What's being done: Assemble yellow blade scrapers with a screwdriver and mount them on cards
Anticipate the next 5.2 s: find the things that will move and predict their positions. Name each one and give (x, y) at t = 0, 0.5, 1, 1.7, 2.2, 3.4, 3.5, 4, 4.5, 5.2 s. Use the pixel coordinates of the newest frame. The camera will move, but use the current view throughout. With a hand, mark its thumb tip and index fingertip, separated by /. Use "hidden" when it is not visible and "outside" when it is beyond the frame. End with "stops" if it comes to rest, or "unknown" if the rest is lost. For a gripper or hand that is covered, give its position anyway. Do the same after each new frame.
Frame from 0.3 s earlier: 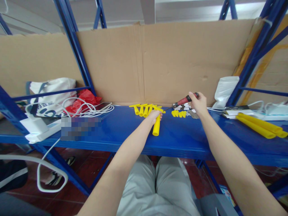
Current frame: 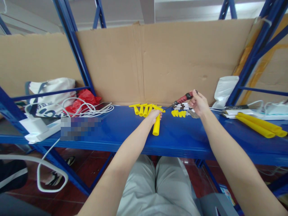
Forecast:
right hand: (192, 89)/(193, 95) (189, 91)/(195, 96) (189, 91)/(193, 95) (190, 90)/(193, 96) (190, 90)/(192, 95) (188, 92)/(191, 96) (188, 92)/(191, 95) (188, 92)/(192, 96) (188, 93)/(193, 97) (187, 94)/(191, 97)

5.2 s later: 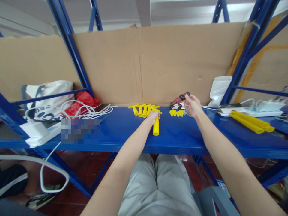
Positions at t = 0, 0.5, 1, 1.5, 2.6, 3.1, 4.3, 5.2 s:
red and black screwdriver: (178, 100) (178, 101) (179, 103) (178, 102) (180, 104) (182, 107) (168, 119) (168, 119)
left hand: (160, 113)/(160, 112) (160, 113)/(160, 111) (159, 113)/(161, 111) (159, 113)/(160, 111) (159, 113)/(160, 111) (159, 112)/(160, 110) (161, 112)/(161, 105) (161, 113)/(163, 107)
right hand: (184, 94)/(188, 97) (185, 94)/(188, 98) (185, 94)/(189, 99) (184, 94)/(187, 99) (185, 95)/(190, 102) (186, 96)/(188, 102) (170, 114)/(177, 118) (187, 115)/(184, 113)

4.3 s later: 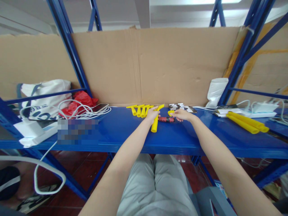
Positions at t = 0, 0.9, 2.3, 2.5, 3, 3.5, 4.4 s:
yellow T-shaped scraper: (156, 120) (156, 121) (159, 120) (159, 121) (161, 122) (161, 122) (155, 117)
left hand: (159, 112)/(159, 106) (160, 113)/(161, 108) (164, 113)/(168, 109) (164, 113)/(168, 109) (167, 113)/(171, 108) (167, 112)/(171, 107) (159, 111)/(161, 102)
right hand: (168, 115)/(175, 118) (185, 115)/(182, 114) unknown

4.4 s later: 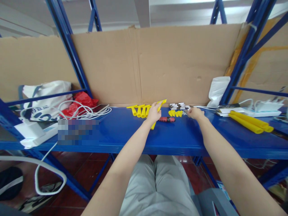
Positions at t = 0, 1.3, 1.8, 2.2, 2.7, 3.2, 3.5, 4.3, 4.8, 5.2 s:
yellow T-shaped scraper: (156, 117) (158, 119) (158, 120) (158, 120) (157, 120) (158, 120) (160, 119) (163, 120) (162, 121) (161, 119)
left hand: (159, 111)/(162, 102) (162, 114)/(168, 104) (162, 114)/(168, 104) (162, 114)/(167, 104) (162, 113)/(167, 104) (162, 113)/(167, 103) (166, 113)/(164, 103) (170, 115)/(169, 108) (170, 115)/(170, 108) (167, 113)/(166, 106)
right hand: (188, 113)/(187, 114) (187, 115)/(185, 116) (186, 115)/(183, 115) (188, 113)/(186, 113) (185, 115)/(182, 114) (183, 109)/(182, 108) (178, 108)/(180, 105) (168, 108)/(172, 106) (168, 108)/(170, 109) (169, 110)/(164, 108)

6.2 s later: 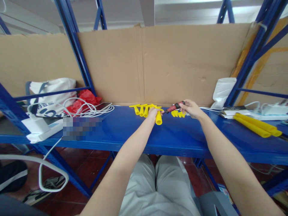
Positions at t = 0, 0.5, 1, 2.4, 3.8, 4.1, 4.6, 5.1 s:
red and black screwdriver: (174, 107) (184, 101) stops
left hand: (160, 110)/(157, 106) (164, 115)/(163, 110) (166, 116)/(166, 111) stops
right hand: (177, 104)/(180, 105) (190, 93)/(192, 95) (193, 91)/(194, 93) (193, 92)/(196, 95) (193, 91)/(194, 96) (192, 91)/(193, 97) (194, 90)/(194, 98) (192, 92)/(194, 97)

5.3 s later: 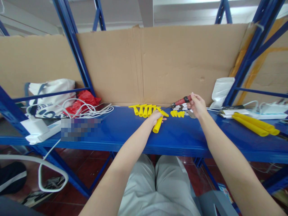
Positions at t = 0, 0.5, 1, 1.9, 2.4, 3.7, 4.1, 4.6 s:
right hand: (191, 92)/(191, 96) (190, 92)/(192, 97) (189, 93)/(191, 96) (189, 92)/(191, 97) (190, 92)/(190, 97) (188, 93)/(188, 96) (189, 93)/(192, 98) (191, 91)/(197, 98)

